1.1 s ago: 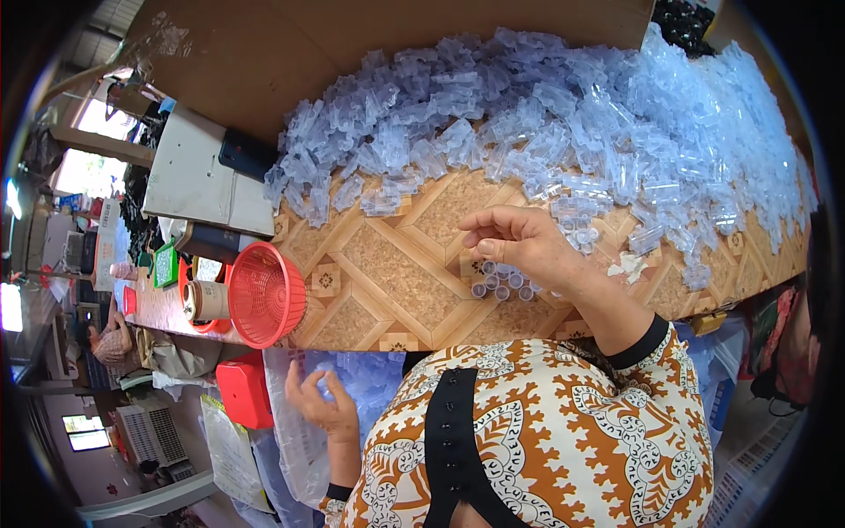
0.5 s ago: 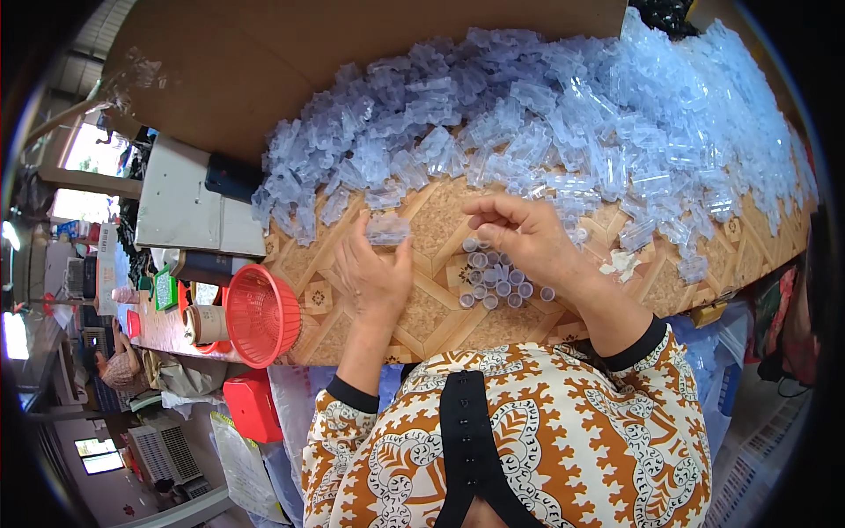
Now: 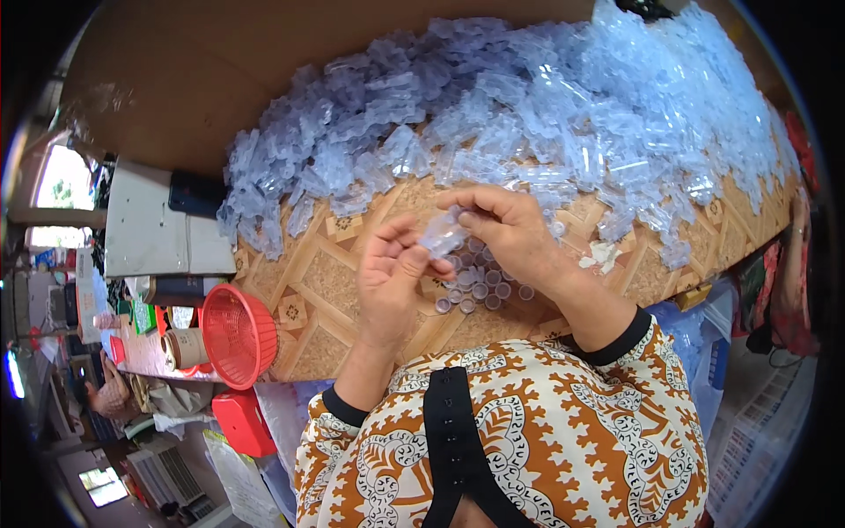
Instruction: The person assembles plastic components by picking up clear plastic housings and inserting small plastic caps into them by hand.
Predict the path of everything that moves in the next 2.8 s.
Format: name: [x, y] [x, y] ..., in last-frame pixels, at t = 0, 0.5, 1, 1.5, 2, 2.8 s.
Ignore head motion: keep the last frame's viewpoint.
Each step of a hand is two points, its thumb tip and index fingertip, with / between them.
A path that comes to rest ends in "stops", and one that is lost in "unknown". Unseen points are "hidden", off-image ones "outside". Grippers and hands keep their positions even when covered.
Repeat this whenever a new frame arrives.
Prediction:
clear plastic housing: [442, 235] [446, 250] [430, 234] [416, 221] [442, 194] [440, 237]
clear plastic housing: [350, 202] [350, 202] [394, 220] [385, 212] [405, 211] [421, 222]
left hand: [423, 249]/[417, 223] [458, 276]/[434, 247] [411, 237]/[378, 208] [380, 218]/[369, 196] [405, 232]/[379, 179] [428, 250]/[392, 188]
right hand: [465, 218]/[447, 203] [454, 237]/[424, 216] [452, 225]/[435, 205] [449, 230]/[426, 195] [454, 203]/[450, 169] [451, 255]/[425, 184]

